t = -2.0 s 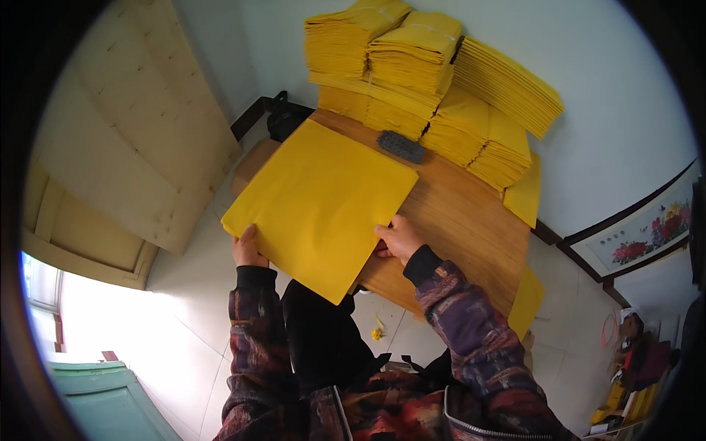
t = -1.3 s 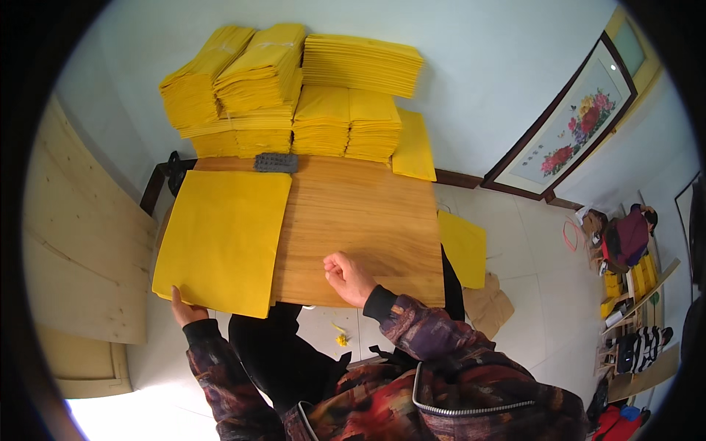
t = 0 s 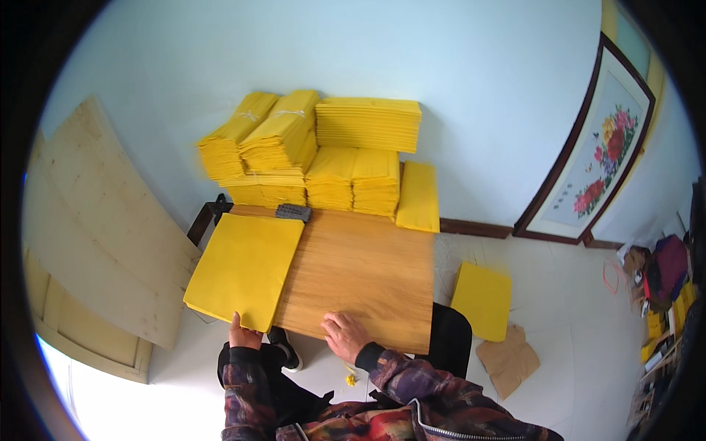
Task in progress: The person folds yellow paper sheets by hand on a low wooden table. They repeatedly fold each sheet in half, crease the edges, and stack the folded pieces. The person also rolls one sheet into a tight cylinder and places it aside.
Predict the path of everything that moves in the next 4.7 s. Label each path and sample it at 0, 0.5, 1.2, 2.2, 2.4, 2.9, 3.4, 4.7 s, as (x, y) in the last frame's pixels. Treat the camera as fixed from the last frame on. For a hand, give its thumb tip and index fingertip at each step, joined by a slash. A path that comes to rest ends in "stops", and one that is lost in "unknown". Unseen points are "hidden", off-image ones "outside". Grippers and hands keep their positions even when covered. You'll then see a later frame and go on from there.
left hand: (232, 312)/(244, 307) (239, 318)/(253, 311) (240, 319)/(252, 311) (243, 319)/(253, 311) (244, 319)/(254, 311) (248, 320)/(252, 313) (243, 325)/(248, 325) (309, 180)/(321, 160)
right hand: (327, 337)/(325, 325) (335, 336)/(330, 323) (337, 337)/(331, 324) (334, 336)/(330, 324) (334, 337)/(331, 324) (337, 335)/(331, 323) (337, 338)/(331, 324) (327, 352)/(322, 340)

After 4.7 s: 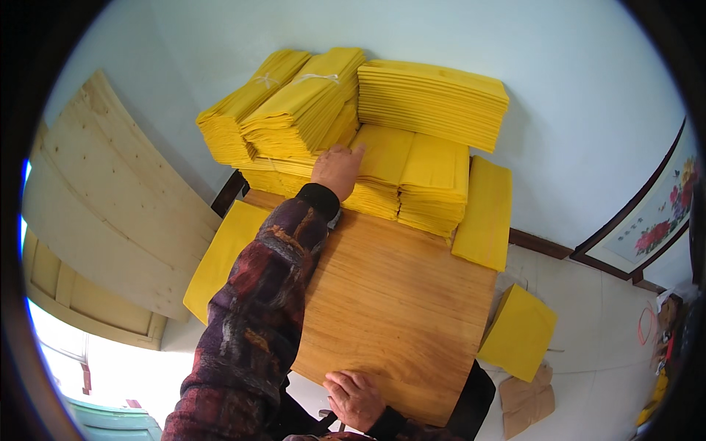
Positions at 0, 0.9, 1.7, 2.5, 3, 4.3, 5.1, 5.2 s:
stack of flat yellow paper sheets: (229, 254) (229, 254) (229, 254) (239, 283) (252, 281) (252, 285) (241, 287) (239, 287)
left hand: (342, 171)/(361, 144) (392, 177)/(377, 153) (244, 328)/(245, 317) (193, 302)/(183, 300) (206, 301)/(198, 298) (189, 307)/(180, 303) (215, 319)/(221, 304) (213, 316)/(229, 304)
right hand: (332, 395)/(328, 383) (330, 397)/(326, 382) (339, 388)/(334, 377) (330, 242)/(332, 229) (295, 226)/(302, 204) (353, 215)/(353, 206) (280, 338)/(269, 334) (278, 336)/(269, 331)

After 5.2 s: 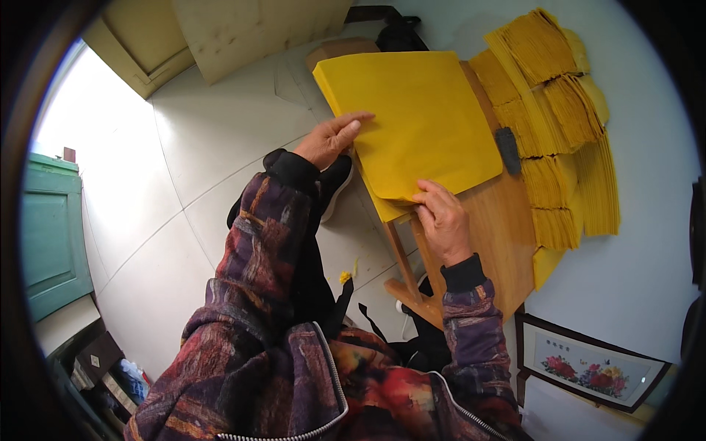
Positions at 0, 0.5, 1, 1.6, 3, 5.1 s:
left hand: (360, 123)/(370, 122) (373, 173)/(384, 154) (380, 187)/(391, 167) (383, 163)/(389, 166) stops
right hand: (421, 206)/(420, 196) (426, 195)/(426, 192) (430, 183)/(431, 188) (416, 215)/(414, 198) (412, 212)/(413, 202) (409, 217)/(409, 207)

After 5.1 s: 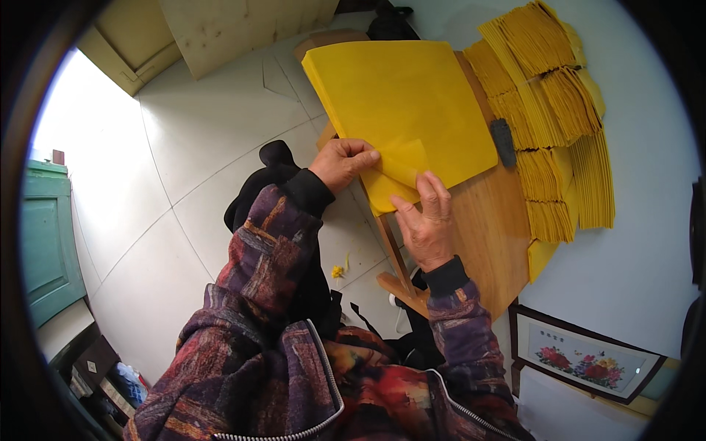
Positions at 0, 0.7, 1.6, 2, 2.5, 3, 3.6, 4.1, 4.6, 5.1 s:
right hand: (401, 211)/(402, 201) (438, 197)/(444, 191) (503, 166)/(508, 169) (398, 215)/(398, 202) (406, 205)/(411, 203) (415, 184)/(424, 191) (407, 209)/(404, 197) (409, 200)/(414, 198) (411, 197)/(419, 196) (425, 189)/(433, 181)

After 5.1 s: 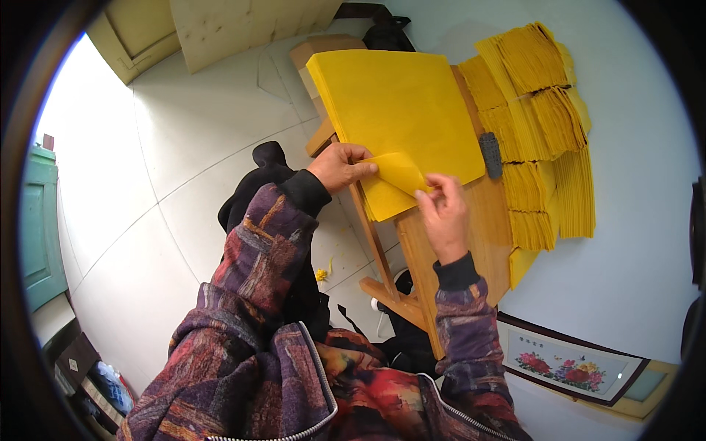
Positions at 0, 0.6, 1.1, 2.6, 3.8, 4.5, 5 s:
right hand: (417, 196)/(425, 189) (398, 210)/(404, 208) (404, 198)/(412, 202) (402, 206)/(405, 204) (412, 203)/(423, 190) (400, 210)/(403, 208) (403, 199)/(412, 202)

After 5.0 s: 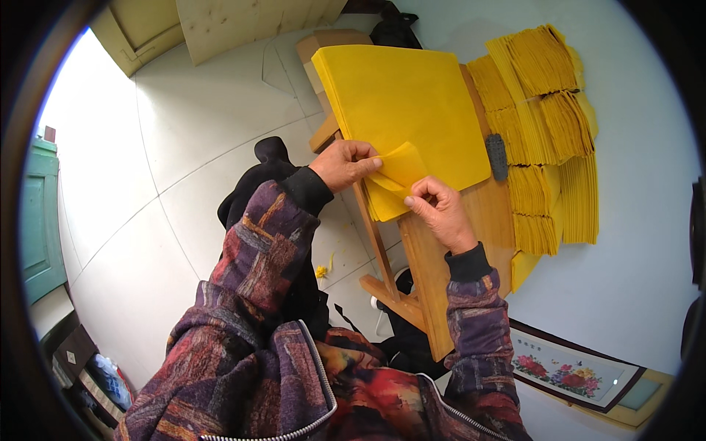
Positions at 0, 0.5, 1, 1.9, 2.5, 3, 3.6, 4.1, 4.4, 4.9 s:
left hand: (380, 163)/(378, 170) (379, 162)/(378, 170) (381, 168)/(379, 170) (364, 174)/(362, 172) (378, 164)/(380, 163) (381, 166)/(384, 167) (371, 185)/(385, 168) (382, 171)/(381, 172) stops
right hand: (406, 200)/(416, 203) (407, 195)/(418, 198) (423, 174)/(429, 176) (484, 175)/(491, 173) (398, 219)/(399, 209) (401, 208)/(409, 204) (404, 200)/(414, 201) (408, 207)/(422, 181) (404, 209)/(406, 203) (407, 201)/(416, 200)

